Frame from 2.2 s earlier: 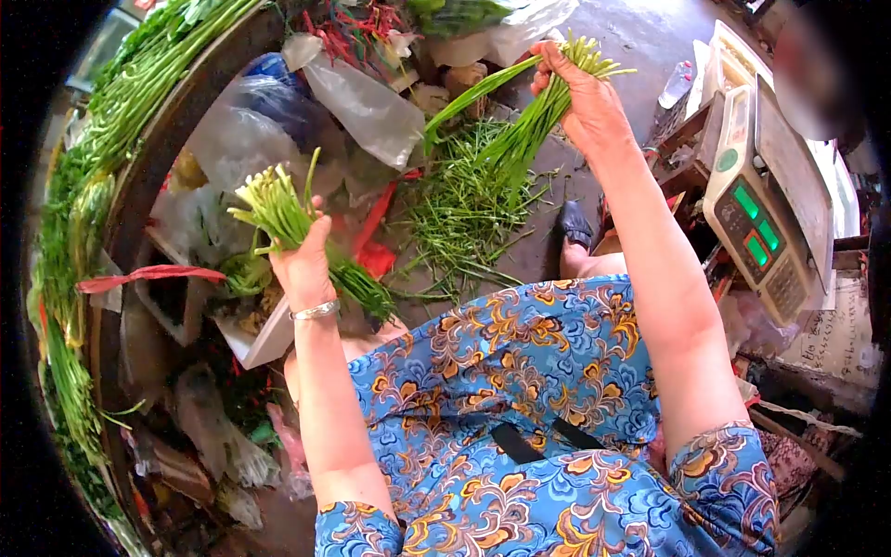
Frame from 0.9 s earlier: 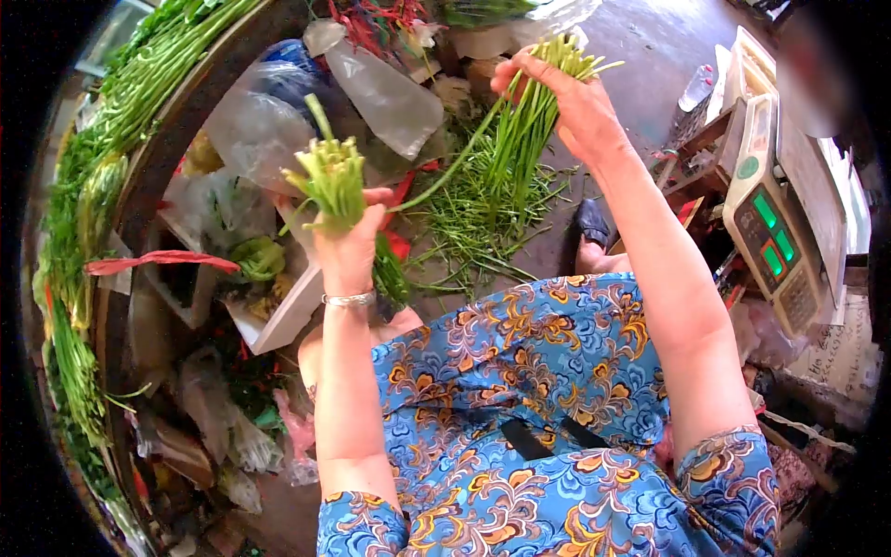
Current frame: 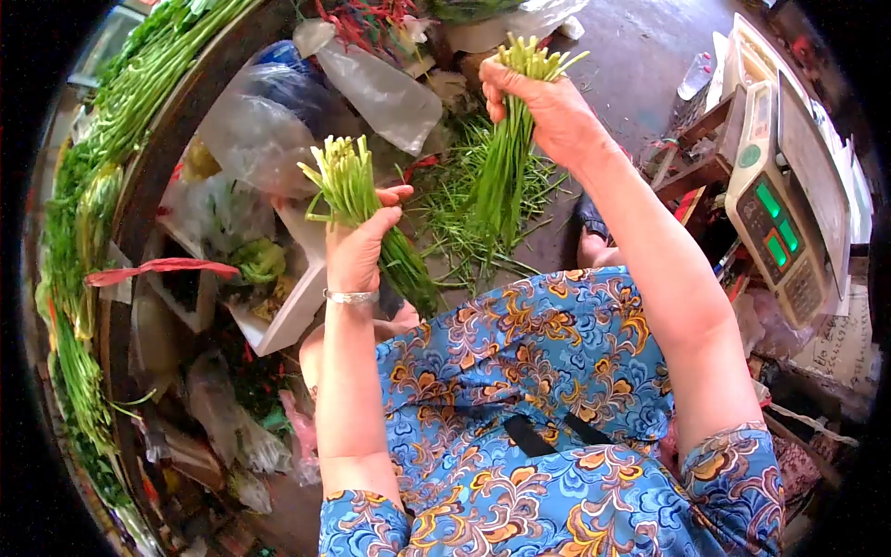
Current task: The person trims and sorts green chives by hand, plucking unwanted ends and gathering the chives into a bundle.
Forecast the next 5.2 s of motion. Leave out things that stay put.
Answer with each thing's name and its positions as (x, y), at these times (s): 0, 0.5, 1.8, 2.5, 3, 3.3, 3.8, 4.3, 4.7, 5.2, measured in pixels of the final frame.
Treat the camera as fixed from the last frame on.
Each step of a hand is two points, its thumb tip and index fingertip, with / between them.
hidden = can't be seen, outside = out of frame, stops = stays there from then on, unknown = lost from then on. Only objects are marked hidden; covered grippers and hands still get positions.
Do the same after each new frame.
bunch of green chives: (362, 212) (391, 201) (338, 213) (368, 206) (403, 211) (377, 206) (381, 208) (374, 206) (362, 206) (359, 204)
bunch of green chives: (512, 128) (466, 172) (495, 140) (485, 139) (470, 180) (478, 172) (480, 170) (474, 176) (479, 173) (484, 170)
left hand: (398, 213)/(395, 194) (436, 208)/(427, 184) (378, 200)/(373, 189) (406, 206)/(405, 179) (443, 224)/(447, 198) (414, 199)/(414, 177) (422, 201)/(416, 179) (415, 199)/(404, 182) (401, 196)/(383, 179) (400, 193)/(383, 177)
right hand: (488, 72)/(482, 78) (412, 164)/(419, 161) (480, 84)/(470, 78) (452, 111)/(446, 110) (420, 171)/(415, 168) (433, 148)/(434, 149) (429, 148)/(427, 149) (427, 173)/(430, 169) (437, 168)/(438, 166) (443, 158)/(444, 164)

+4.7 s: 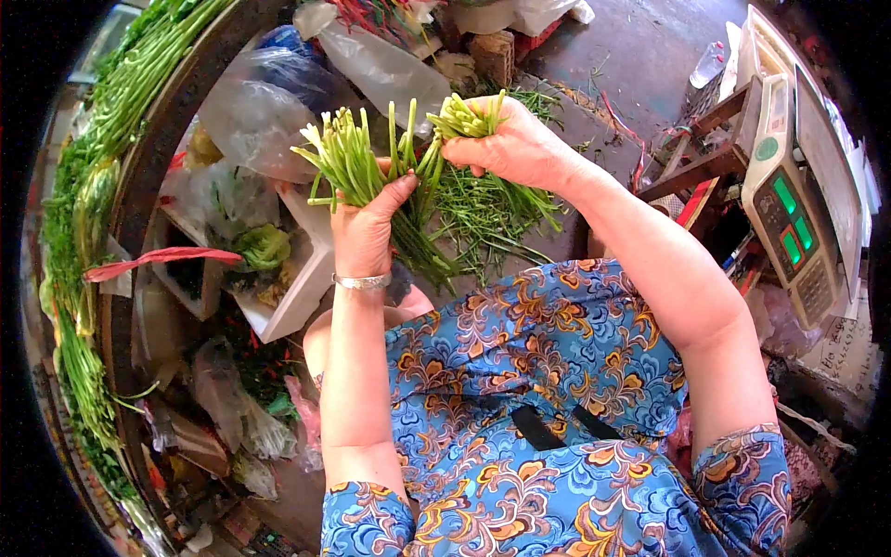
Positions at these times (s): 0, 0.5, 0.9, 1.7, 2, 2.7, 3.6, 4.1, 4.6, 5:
bunch of green chives: (366, 191) (363, 188) (336, 196) (348, 189) (361, 188) (354, 191) (307, 208) (395, 182) (384, 187) (386, 187)
bunch of green chives: (490, 156) (495, 154) (531, 119) (504, 135) (487, 137) (509, 138) (545, 98) (517, 106) (492, 126) (498, 146)
left hand: (407, 180)/(388, 162) (406, 177)/(388, 161) (370, 180)/(348, 167) (385, 170)/(368, 155) (400, 176)/(383, 159) (387, 174)/(374, 161) (334, 183)/(317, 176) (446, 185)/(426, 164) (422, 180)/(407, 166) (421, 178)/(418, 166)
right hand: (445, 151)/(446, 149) (451, 140)/(453, 146) (491, 80)/(492, 84) (455, 103)/(452, 101) (452, 91)/(457, 96) (455, 102)/(457, 94) (525, 35)/(530, 42) (465, 69)/(474, 74) (472, 67)/(467, 76) (439, 141)/(437, 129)

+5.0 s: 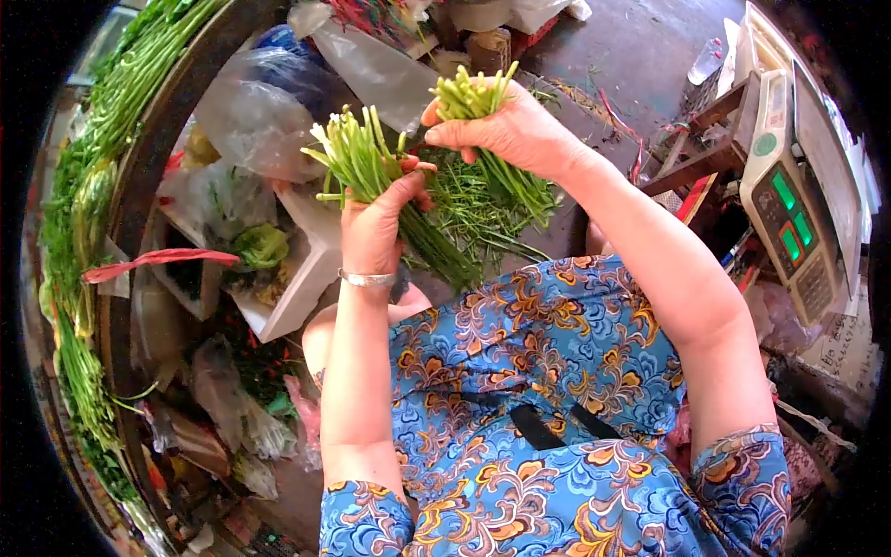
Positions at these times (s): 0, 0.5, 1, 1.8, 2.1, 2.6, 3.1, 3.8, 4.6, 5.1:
bunch of green chives: (380, 185) (375, 187) (367, 189) (360, 188) (363, 187) (382, 185) (342, 201) (390, 183) (323, 199) (381, 183)
bunch of green chives: (493, 142) (501, 140) (508, 132) (503, 137) (503, 146) (482, 142) (548, 87) (476, 149) (538, 99) (473, 144)
left hand: (416, 175)/(412, 163) (409, 174)/(408, 160) (400, 175)/(396, 162) (401, 175)/(391, 167) (403, 172)/(393, 166) (423, 179)/(416, 167) (372, 188)/(364, 175) (438, 186)/(429, 170) (362, 180)/(352, 175) (426, 179)/(422, 169)
right hand: (433, 138)/(432, 125) (445, 121)/(451, 122) (448, 115)/(457, 111) (452, 134)/(454, 131) (453, 143)/(442, 134) (427, 124)/(433, 128) (528, 26)/(526, 29) (429, 134)/(428, 126) (514, 55)/(512, 63) (424, 142)/(419, 129)

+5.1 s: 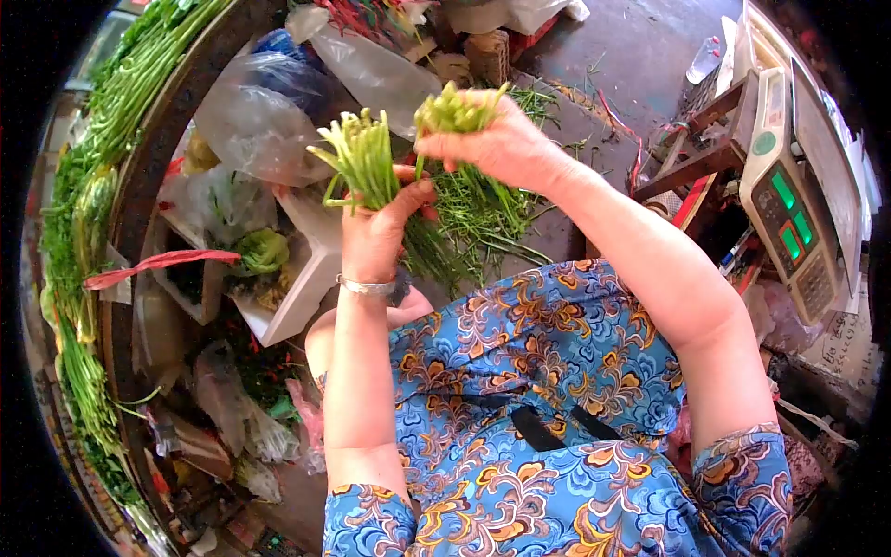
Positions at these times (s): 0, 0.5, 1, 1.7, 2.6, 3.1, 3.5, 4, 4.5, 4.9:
bunch of green chives: (380, 189) (330, 212) (369, 194) (386, 186) (346, 193) (331, 198) (386, 187) (370, 182) (383, 180) (368, 183)
bunch of green chives: (471, 150) (536, 102) (509, 124) (485, 160) (541, 90) (561, 86) (512, 162) (493, 166) (487, 163) (492, 141)
left hand: (425, 184)/(421, 175) (362, 191)/(359, 185) (417, 185)/(409, 176) (417, 183)/(408, 163) (379, 192)/(367, 176) (351, 172)/(360, 177) (427, 176)/(416, 177) (410, 176)/(411, 167) (427, 167)/(427, 158) (411, 170)/(406, 167)
right hand: (422, 149)/(417, 135) (528, 42)/(521, 43) (473, 80)/(476, 73) (430, 145)/(432, 139) (537, 28)/(540, 28) (558, 26)/(541, 28) (457, 125)/(457, 104) (474, 97)/(484, 96) (461, 110)/(454, 104) (477, 86)/(479, 71)

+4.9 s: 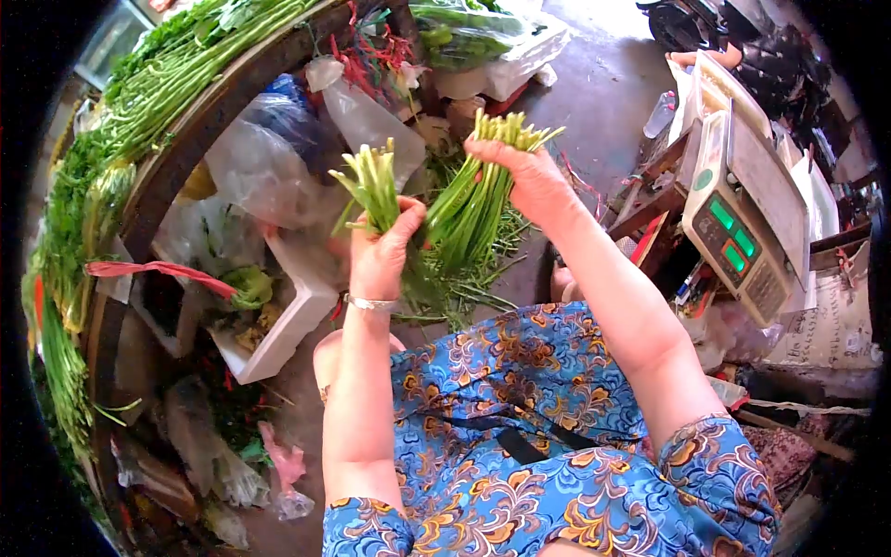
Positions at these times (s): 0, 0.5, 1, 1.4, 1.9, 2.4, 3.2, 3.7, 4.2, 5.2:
bunch of green chives: (384, 216) (322, 215) (354, 209) (407, 200) (415, 198) (421, 197) (354, 200) (379, 215) (411, 210) (382, 209)
bunch of green chives: (484, 188) (521, 157) (511, 159) (498, 169) (485, 184) (472, 195) (475, 210) (486, 200) (473, 205) (471, 197)
left hand: (420, 208)/(416, 205) (348, 203)/(348, 202) (385, 203)/(380, 199) (445, 213)/(432, 196) (448, 205)/(435, 193) (442, 201)/(436, 189) (388, 195)/(386, 192) (419, 211)/(407, 194) (442, 210)/(439, 200) (411, 203)/(407, 187)
right hand: (478, 146)/(477, 134) (555, 106)/(545, 95) (544, 108)/(533, 98) (508, 117)/(504, 109) (472, 135)/(478, 125) (452, 150)/(455, 143) (433, 205)/(434, 184) (457, 171)/(455, 167) (437, 184)/(430, 168) (447, 156)/(448, 154)

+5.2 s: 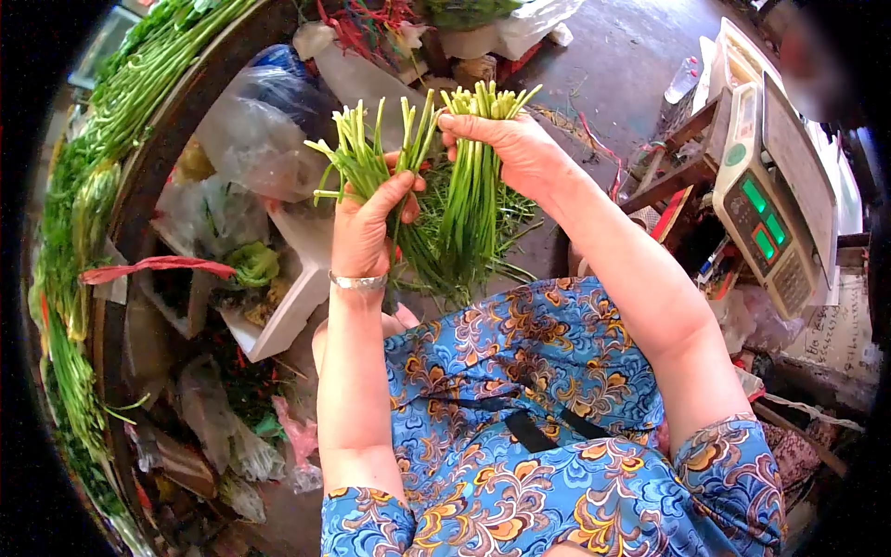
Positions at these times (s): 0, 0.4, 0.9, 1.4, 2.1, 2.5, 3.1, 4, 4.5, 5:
bunch of green chives: (374, 184) (381, 186) (322, 203) (336, 204) (363, 196) (315, 213) (377, 194) (386, 196) (394, 195) (374, 193)
bunch of green chives: (476, 167) (470, 166) (523, 133) (514, 137) (485, 156) (520, 130) (483, 164) (483, 174) (479, 179) (483, 186)
left hand: (407, 175)/(403, 156) (411, 180)/(404, 160) (351, 189)/(339, 175) (363, 183)/(362, 175) (397, 184)/(389, 172) (340, 186)/(333, 181) (395, 179)/(410, 169) (420, 188)/(413, 179) (428, 189)/(427, 181) (410, 182)/(406, 176)
right hand: (447, 120)/(449, 117) (450, 118)/(449, 111) (536, 68)/(534, 60) (503, 91)/(501, 82) (455, 121)/(455, 116) (513, 81)/(504, 77) (443, 135)/(442, 128) (438, 153)/(438, 147) (434, 157)/(441, 159) (437, 175)/(442, 175)

